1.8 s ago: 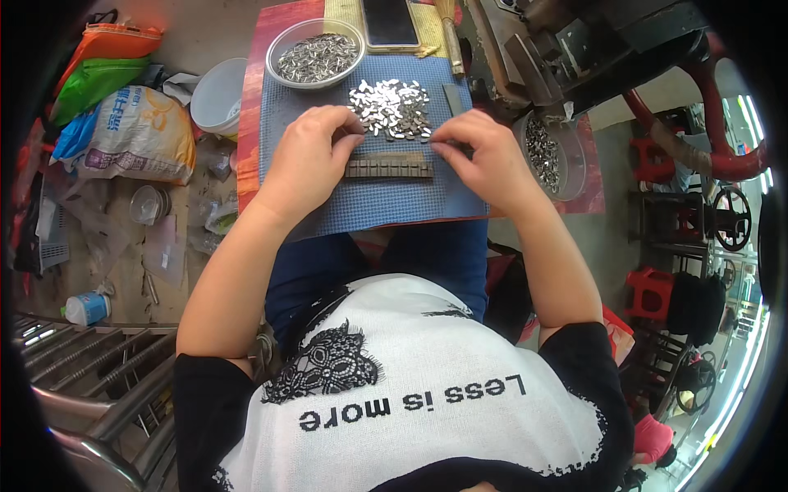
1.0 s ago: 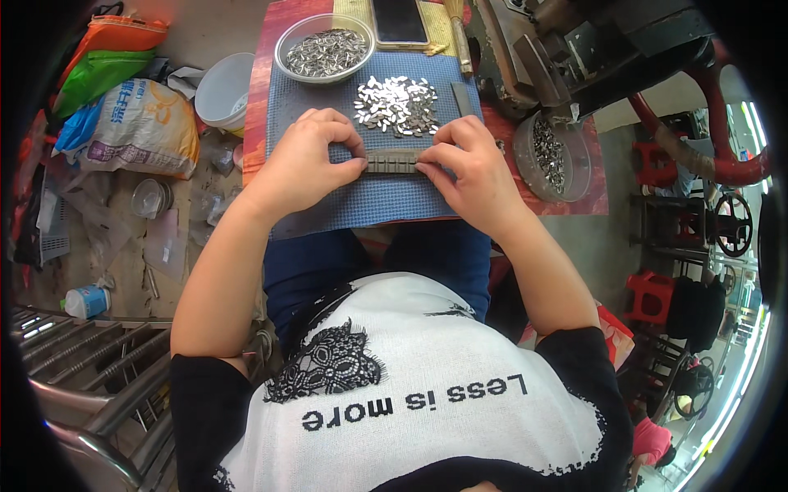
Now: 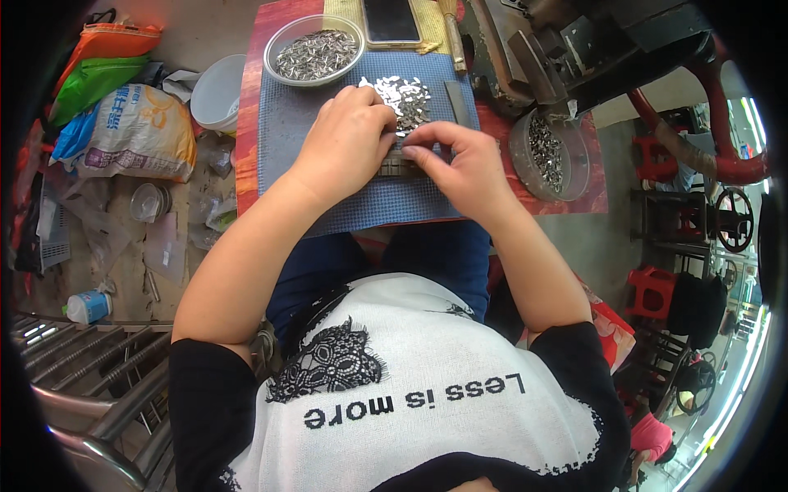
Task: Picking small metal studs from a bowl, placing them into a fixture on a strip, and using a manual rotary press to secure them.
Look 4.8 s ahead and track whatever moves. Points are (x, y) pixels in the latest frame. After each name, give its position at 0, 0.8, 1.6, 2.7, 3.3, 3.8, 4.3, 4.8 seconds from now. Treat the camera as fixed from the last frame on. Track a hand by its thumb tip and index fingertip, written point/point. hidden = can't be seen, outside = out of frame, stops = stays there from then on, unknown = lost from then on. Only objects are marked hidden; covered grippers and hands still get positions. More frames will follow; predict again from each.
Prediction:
left hand: (387, 133)/(389, 125) (355, 165)/(353, 155) (373, 128)/(378, 117) (369, 141)/(367, 129) (370, 126)/(367, 117) (358, 164)/(354, 146) (304, 73)/(294, 43) (326, 64)/(327, 47)
right hand: (409, 156)/(410, 144) (406, 134)/(408, 130) (413, 169)/(406, 153) (401, 139)/(402, 134) (395, 164)/(398, 156) (428, 155)/(423, 134) (415, 183)/(425, 158) (401, 119)/(410, 103)

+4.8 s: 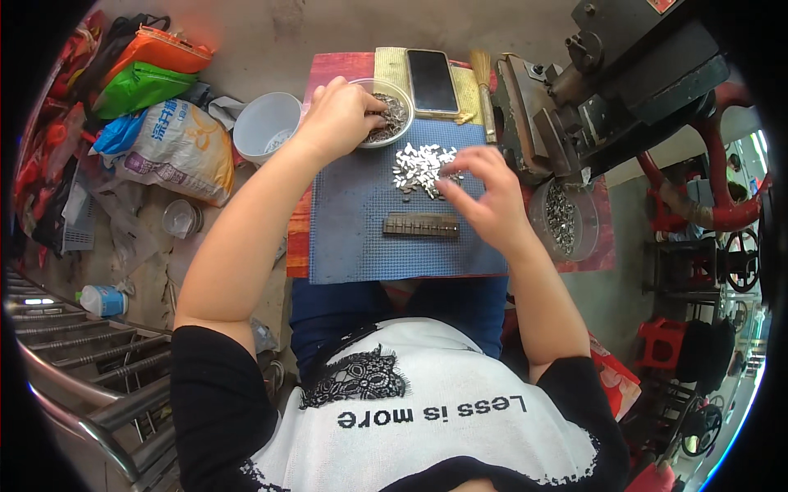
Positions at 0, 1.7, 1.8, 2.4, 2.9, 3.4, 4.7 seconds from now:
slotted dark metal fixture bar: (421, 228) (421, 228) (421, 228) (421, 228) (421, 228) (397, 226) (415, 223)
left hand: (377, 124)/(377, 107) (375, 103)/(375, 98) (374, 102)/(373, 97) (375, 105)/(360, 99) (389, 212)/(374, 199) (398, 231)/(382, 220) (397, 231)/(381, 220)
right hand: (441, 186)/(450, 172) (369, 91)/(372, 91) (370, 88)/(373, 88) (372, 92)/(378, 98) (397, 205)/(403, 200) (397, 211)/(404, 200) (434, 220)/(441, 209)

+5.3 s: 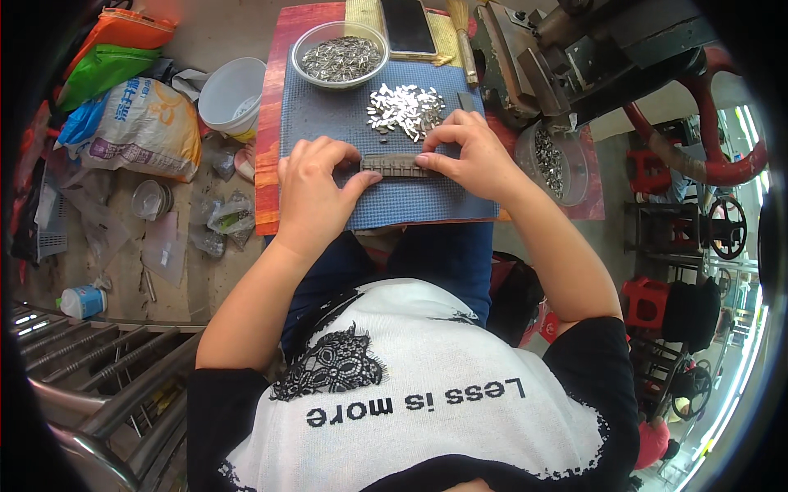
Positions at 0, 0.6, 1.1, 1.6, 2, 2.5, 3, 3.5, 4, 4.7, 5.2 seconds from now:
slotted dark metal fixture bar: (394, 167) (396, 168) (399, 170) (391, 172) (389, 175) (462, 120) (535, 83) (529, 84) (528, 70) (520, 60) (534, 80)
flat gray metal strip: (467, 103) (468, 111) (469, 116) (396, 163) (390, 164) (468, 111) (548, 74) (543, 79) (545, 66) (537, 55) (559, 77)
left hand: (373, 177)/(354, 166) (372, 177)/(354, 165) (373, 177)/(356, 165) (361, 161)/(357, 160) (369, 168)/(359, 162) (441, 143)/(427, 89) (547, 123)/(518, 29) (551, 125)/(520, 28) (546, 113)/(509, 15) (542, 94)/(502, 3) (549, 123)/(513, 20)
right hand: (421, 164)/(430, 153) (416, 92)/(420, 88) (469, 128)/(480, 124) (428, 174)/(423, 153) (418, 179)/(412, 160) (489, 140)/(492, 124) (548, 86)/(554, 85) (557, 77)/(551, 85) (688, 148)/(697, 158) (693, 150)/(704, 160) (668, 140)/(675, 149)

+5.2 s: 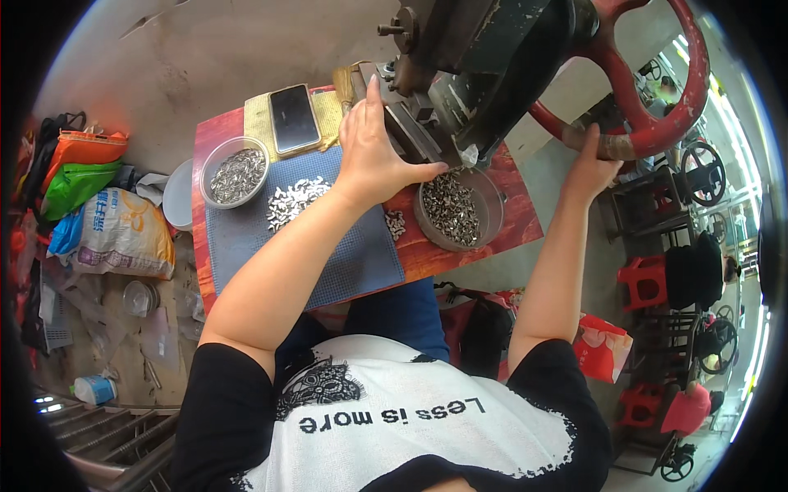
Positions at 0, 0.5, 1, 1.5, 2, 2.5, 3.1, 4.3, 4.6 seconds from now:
slotted dark metal fixture bar: (409, 133) (464, 198) (476, 182) (282, 264) (299, 265) stops
flat gray metal strip: (412, 128) (454, 192) (358, 204) (304, 214) stops
left hand: (437, 169)/(370, 80) (452, 229)/(444, 119) (366, 230)/(337, 156) (282, 266)/(277, 251) (278, 240)/(278, 233) (281, 238)/(279, 231) (281, 252)/(279, 245) (303, 224)/(298, 214) (277, 240)/(276, 233)
right hand: (587, 126)/(601, 131) (472, 186)/(469, 184) (482, 167)/(461, 178) (310, 262)/(308, 243) (321, 221)/(319, 215) (341, 234)/(341, 226) (348, 233)/(348, 225) (344, 250)/(344, 239) (344, 223)/(348, 217)

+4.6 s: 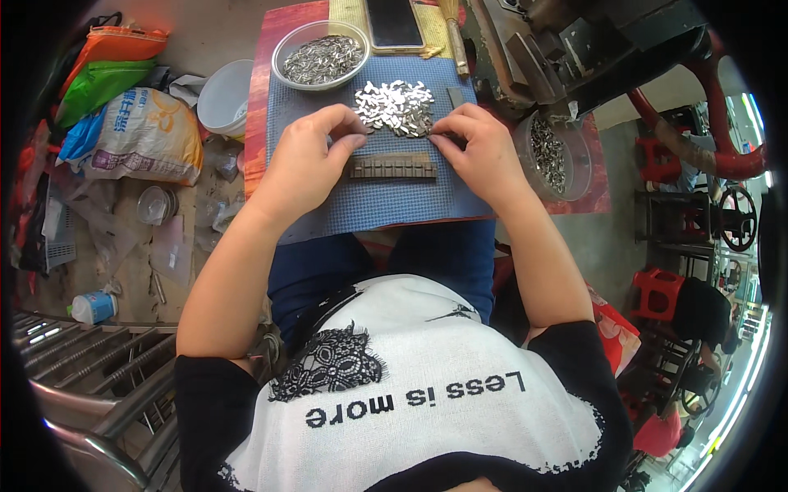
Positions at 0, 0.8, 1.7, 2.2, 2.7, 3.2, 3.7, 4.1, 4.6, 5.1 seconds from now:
slotted dark metal fixture bar: (393, 170) (393, 170) (393, 170) (393, 170) (393, 170) (393, 170) (393, 170) (393, 170) (393, 170) (370, 170)
left hand: (360, 139)/(357, 131) (371, 144)/(376, 136) (377, 136)/(380, 125) (399, 127)/(401, 118) (366, 135)/(365, 129) (353, 146)/(356, 136) (368, 160)/(363, 152) (369, 171)/(368, 160) (360, 164)/(356, 151) (360, 189)/(351, 162)
right hand: (436, 138)/(441, 133) (420, 139)/(425, 128) (413, 171)/(417, 164) (438, 134)/(438, 125) (413, 130)/(415, 125) (405, 134)/(407, 129) (409, 140)/(411, 131) (402, 173)/(404, 163) (387, 133)/(391, 127) (392, 173)/(397, 164)

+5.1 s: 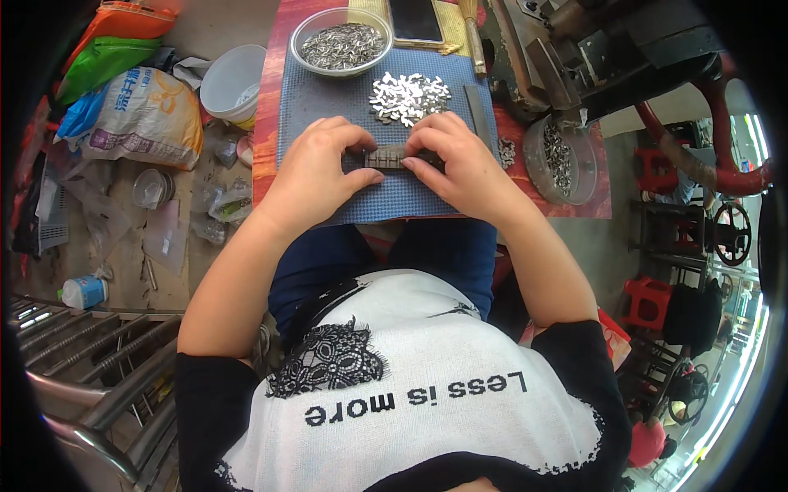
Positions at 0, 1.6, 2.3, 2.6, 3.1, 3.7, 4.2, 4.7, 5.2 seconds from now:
slotted dark metal fixture bar: (389, 159) (405, 159) stops
left hand: (374, 177)/(366, 150) (353, 53)/(351, 45) (343, 42)/(351, 32) (344, 43)/(352, 31) (348, 47)/(346, 37) (357, 51)/(360, 42) (358, 42)/(359, 32) (346, 47)/(353, 37) (331, 50)/(336, 43)
right hand: (408, 163)/(414, 155) (400, 53)/(409, 52) (349, 30)/(355, 32) (341, 33)/(357, 36) (359, 9)/(369, 18) (369, 23)/(379, 30) (350, 31)/(362, 43) (360, 18)/(376, 21) (376, 17)/(387, 24)

